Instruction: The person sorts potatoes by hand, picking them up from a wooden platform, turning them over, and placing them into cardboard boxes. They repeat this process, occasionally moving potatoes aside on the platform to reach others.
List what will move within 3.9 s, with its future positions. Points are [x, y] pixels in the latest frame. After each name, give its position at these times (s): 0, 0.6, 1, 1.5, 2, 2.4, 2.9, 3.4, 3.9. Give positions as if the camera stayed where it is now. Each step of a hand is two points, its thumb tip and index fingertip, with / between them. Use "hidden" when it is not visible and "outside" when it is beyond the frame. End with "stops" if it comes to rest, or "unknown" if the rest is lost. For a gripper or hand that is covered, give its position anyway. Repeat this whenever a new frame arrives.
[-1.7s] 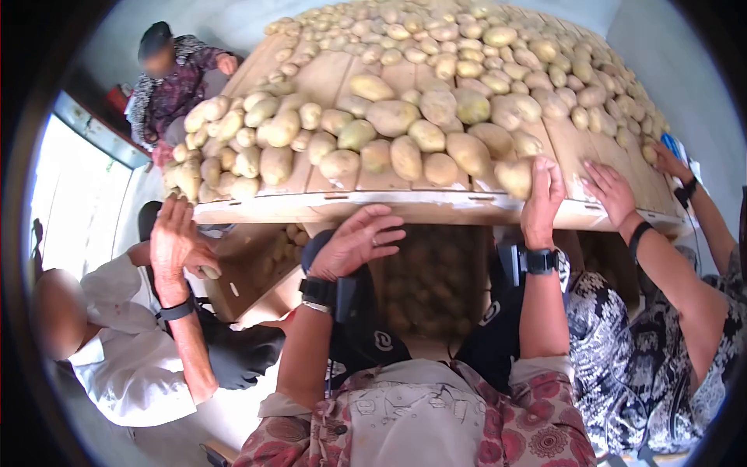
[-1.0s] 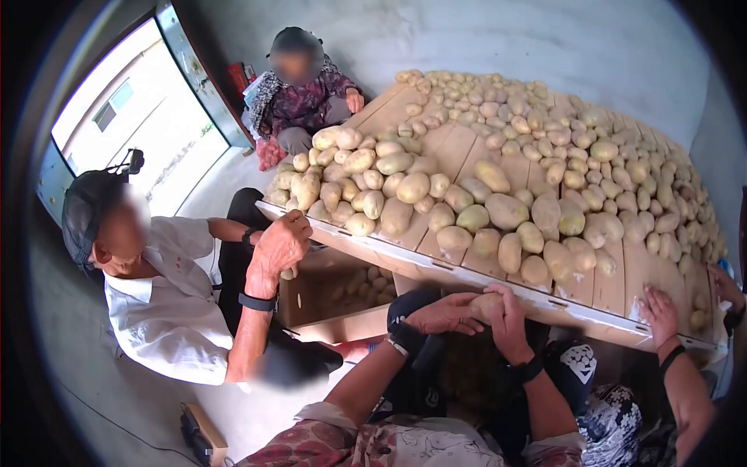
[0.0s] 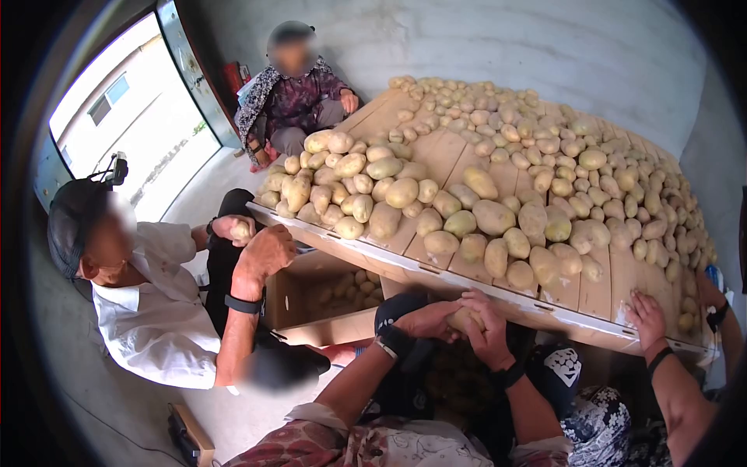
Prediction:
large yellow potato: [466, 319] [469, 303] [466, 302] [467, 303] [468, 304] [467, 305] [470, 312] [477, 318] [484, 319]
left hand: [465, 310]/[474, 318] [455, 304]/[467, 287] [455, 297]/[466, 287] [453, 290]/[466, 292] [453, 290]/[469, 297] [453, 293]/[467, 295] [455, 292]/[475, 295] [462, 299]/[483, 308] [468, 306]/[486, 324]
right hand: [474, 316]/[471, 300] [484, 306]/[475, 302] [481, 307]/[471, 299] [482, 307]/[476, 292] [483, 307]/[477, 292] [485, 308]/[478, 294] [492, 312]/[482, 298] [490, 333]/[491, 301] [500, 329]/[502, 307]

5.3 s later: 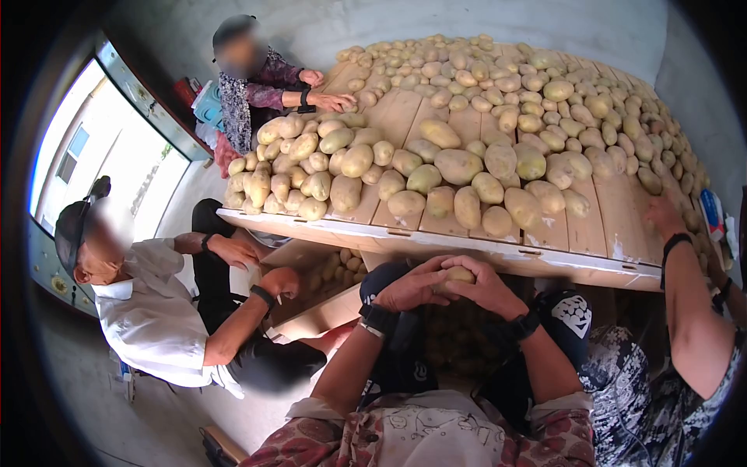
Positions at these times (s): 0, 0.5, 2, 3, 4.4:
large yellow potato: [456, 278] [432, 264] [454, 275] [437, 278] hidden
left hand: [446, 270]/[459, 260] [417, 247]/[448, 258] [440, 279]/[451, 260] [438, 271]/[452, 265] [434, 265]/[450, 259]
right hand: [450, 285]/[445, 267] [471, 248]/[450, 259] [473, 258]/[458, 261] [534, 219]/[532, 219] [534, 212]/[530, 211]

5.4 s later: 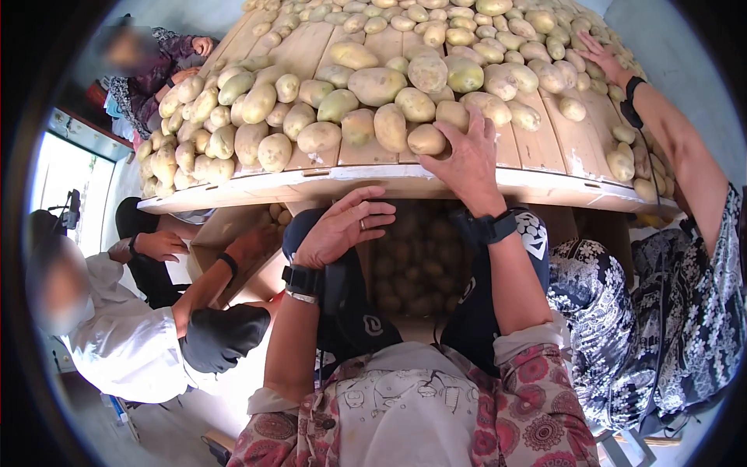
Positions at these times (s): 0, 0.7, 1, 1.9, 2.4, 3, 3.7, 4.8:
small oval yellow potato: [426, 140] [427, 135] [425, 135] [442, 159] [369, 193] [372, 217] [367, 210] [365, 197]
oblong yellow potato: [390, 127] [390, 127] [390, 127] [390, 127] [390, 127] [390, 127] [422, 119] [483, 131]
right hand: [423, 161]/[437, 126] [427, 154]/[445, 126] [422, 153]/[440, 123] [471, 127]/[440, 139] [405, 154]/[374, 157] [410, 140]/[416, 117] [443, 123]/[432, 118] [516, 116]/[479, 108]

